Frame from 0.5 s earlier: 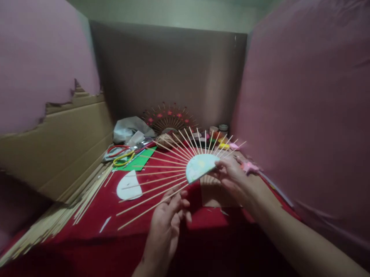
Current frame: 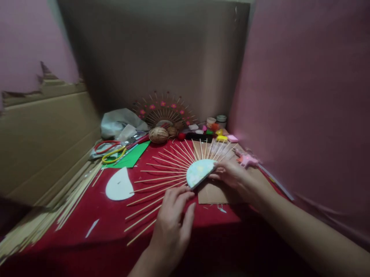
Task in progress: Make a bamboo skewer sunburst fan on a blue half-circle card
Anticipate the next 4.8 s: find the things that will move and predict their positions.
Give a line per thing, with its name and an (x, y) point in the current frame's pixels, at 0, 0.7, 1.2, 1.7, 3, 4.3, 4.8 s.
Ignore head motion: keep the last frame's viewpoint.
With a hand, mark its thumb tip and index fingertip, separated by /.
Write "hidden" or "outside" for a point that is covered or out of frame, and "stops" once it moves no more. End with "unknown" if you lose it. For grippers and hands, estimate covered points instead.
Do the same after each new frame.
bamboo skewer fan with light blue half-circle card: (197, 170) (199, 172) (199, 173) (199, 173) (199, 172) (190, 145) (206, 109)
left hand: (190, 203)/(195, 195) (198, 203)/(199, 188) (211, 210)/(210, 187) unknown
right hand: (213, 165)/(212, 163) (191, 154)/(188, 146) (187, 161)/(184, 149) (189, 158)/(186, 148) (192, 157)/(186, 146) (202, 149)/(194, 141) (212, 110)/(216, 108)

